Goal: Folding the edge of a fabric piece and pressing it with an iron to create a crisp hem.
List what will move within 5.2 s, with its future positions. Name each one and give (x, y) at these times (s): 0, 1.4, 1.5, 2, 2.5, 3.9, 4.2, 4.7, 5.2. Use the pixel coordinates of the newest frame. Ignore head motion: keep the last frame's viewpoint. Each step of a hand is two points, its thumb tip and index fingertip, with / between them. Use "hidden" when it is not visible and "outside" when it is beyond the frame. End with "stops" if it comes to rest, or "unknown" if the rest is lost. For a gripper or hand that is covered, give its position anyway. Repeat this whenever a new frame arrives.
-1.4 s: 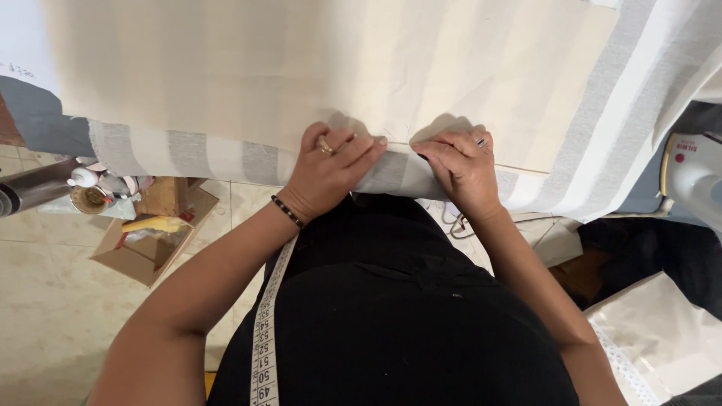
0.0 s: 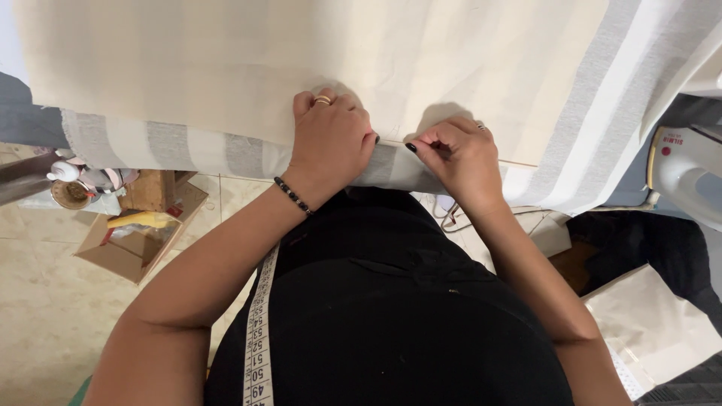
white clothes iron: (693, 171) (693, 171) outside (548, 216) (410, 172) (417, 172) (415, 172) (393, 166) (383, 159)
cream fabric piece: (316, 65) (315, 69) (311, 73) (312, 78) (317, 72) (300, 77) (296, 78) (299, 76) (278, 77)
left hand: (368, 133)/(357, 136) (359, 130)/(351, 147) (356, 129)/(351, 148) (357, 130)/(353, 145) (344, 128)/(358, 141) (317, 146)/(336, 138) (303, 118)/(316, 139) (309, 135)/(320, 138) (308, 140)/(295, 146)
right hand: (412, 145)/(421, 146) outside outside (609, 217)/(635, 183) (456, 181)/(453, 143) (439, 182)/(437, 143) (437, 183)/(436, 142) (415, 181)/(411, 141) (403, 180)/(398, 140)

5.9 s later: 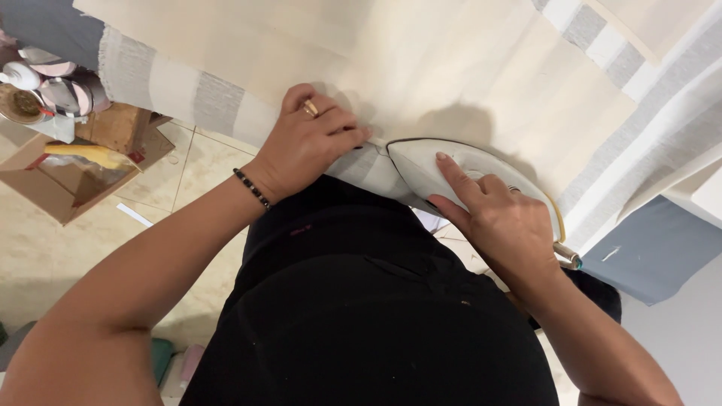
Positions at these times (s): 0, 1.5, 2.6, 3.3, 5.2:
white clothes iron: (472, 186) (453, 180) (443, 180) (429, 172) (607, 242)
cream fabric piece: (361, 68) (359, 54) (367, 52) (366, 52) (357, 58)
left hand: (348, 122)/(365, 133) (327, 104)/(347, 123) (317, 101)/(332, 109) (310, 96)/(308, 103) (294, 235)/(292, 234)
right hand: (431, 200)/(444, 160) (411, 190)/(424, 150) (399, 185)/(412, 144) (382, 179)/(391, 132) (608, 300)/(597, 300)

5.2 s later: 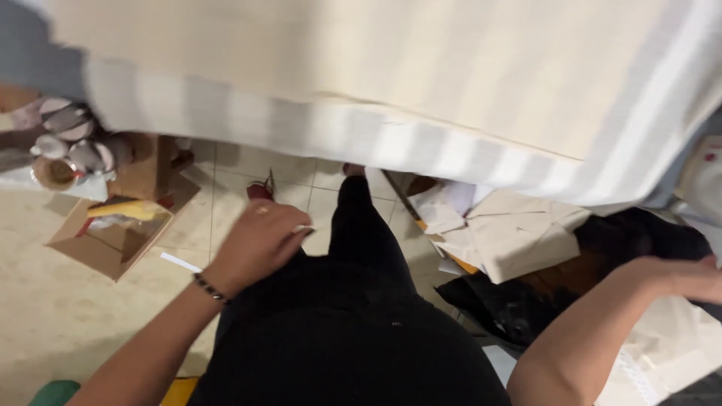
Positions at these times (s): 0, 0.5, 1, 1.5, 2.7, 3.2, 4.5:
cream fabric piece: (361, 56) (361, 56) (361, 56) (361, 56) (361, 56) (361, 56) (403, 7)
yellow and white measuring tape: hidden (286, 118) (313, 101) (273, 146) hidden (202, 376) (97, 232)
left hand: (307, 233)/(306, 234) (247, 265)/(232, 244) (197, 251)/(195, 244) (225, 275)/(204, 254) unknown
right hand: (715, 267)/(699, 269) (311, 181)/(308, 177) (307, 136)/(312, 134) (278, 187)/(276, 182) (476, 326)/(477, 320) (371, 200)/(356, 192) (304, 33)/(302, 25)

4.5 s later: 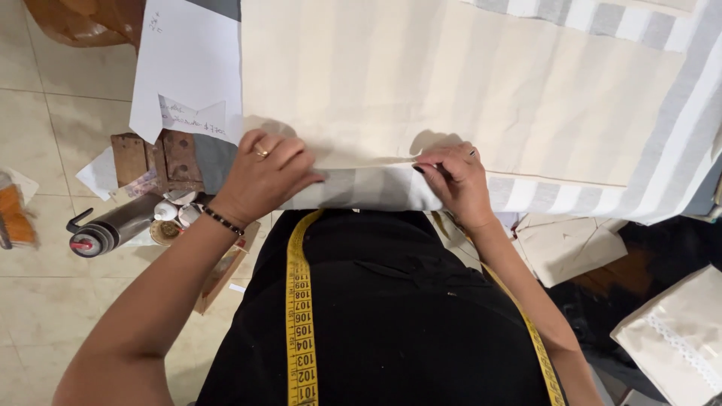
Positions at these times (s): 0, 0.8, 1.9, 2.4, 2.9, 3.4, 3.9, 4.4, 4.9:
cream fabric piece: (451, 90) (437, 97) (442, 102) (437, 104) (438, 106) (435, 105) (432, 104) (427, 106) (419, 107)
left hand: (322, 172)/(305, 159) (389, 165)/(396, 161) (418, 168)/(413, 178) (415, 177)/(416, 183) (416, 164)/(410, 174) (420, 157)/(403, 163) (415, 164)/(393, 161) (417, 164)/(401, 162) (450, 165)/(442, 174)
right hand: (417, 163)/(417, 160) (430, 170)/(433, 158) (428, 177)/(434, 170) (442, 174)/(440, 171) (435, 179)/(434, 176) (442, 172)/(448, 171) (460, 167)/(465, 173) (459, 175)/(459, 171) (472, 179)/(475, 173)

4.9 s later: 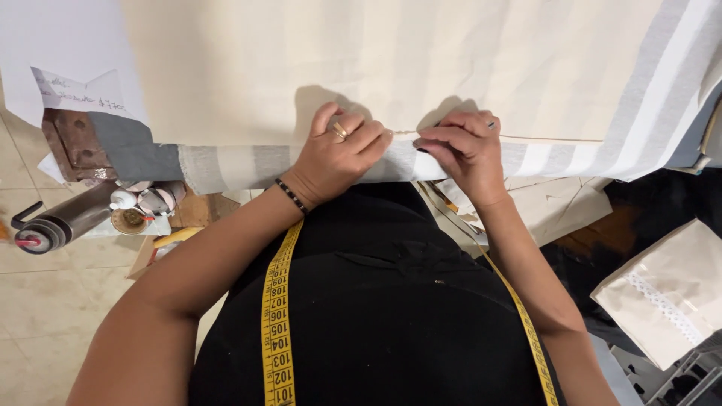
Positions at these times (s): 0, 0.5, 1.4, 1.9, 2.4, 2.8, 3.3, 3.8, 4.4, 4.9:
white clothes iron: (716, 133) (716, 133) (716, 133) (716, 133) (716, 133) outside (494, 159) (482, 153) (480, 154) (459, 147)
cream fabric piece: (384, 65) (387, 71) (385, 64) (382, 62) (385, 52) (368, 68) (358, 56) (352, 64) (347, 72) (350, 65)
left hand: (386, 129)/(380, 140) (396, 128)/(380, 135) (380, 131)/(368, 129) (379, 128)/(368, 126) (382, 130)/(366, 145) (379, 124)/(361, 139) (380, 124)/(368, 118) (365, 136)/(357, 144) (370, 131)/(352, 138) (345, 128)/(344, 135)
right hand: (420, 144)/(423, 136) (414, 140)/(421, 138) (450, 134)/(455, 131) (468, 133)/(476, 123) outside outside (476, 173)/(513, 151) (459, 173)/(500, 147) (459, 172)/(500, 148) (435, 174)/(468, 139)

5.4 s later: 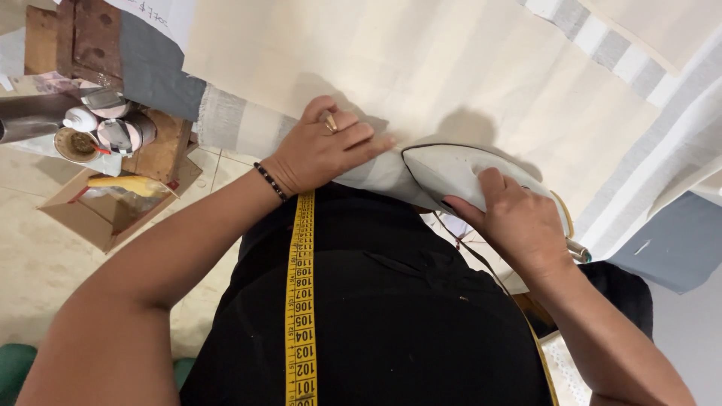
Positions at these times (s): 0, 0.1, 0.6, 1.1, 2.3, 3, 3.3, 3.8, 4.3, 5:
white clothes iron: (481, 185) (480, 185) (480, 184) (481, 183) (462, 180) (449, 174) (444, 171) (431, 164) (418, 158) (367, 125)
cream fabric piece: (406, 77) (406, 78) (406, 78) (408, 77) (403, 79) (402, 75) (399, 71) (404, 68) (417, 58) (420, 50)
left hand: (378, 138)/(383, 139) (379, 140)/(381, 144) (377, 136)/(378, 139) (364, 122)/(370, 127) (349, 123)/(353, 141) (352, 122)/(349, 129) (347, 126)/(341, 132) (332, 112)/(329, 115) (302, 99)/(288, 98) (276, 90)/(256, 83)
right hand: (446, 201)/(488, 191) (446, 201)/(488, 190) (446, 200)/(487, 191) (446, 199)/(486, 188) (430, 195)/(470, 171) (422, 192)/(466, 183) (420, 191)/(462, 182) (401, 186)/(446, 177) (389, 182)/(435, 171) (339, 163)/(388, 150)

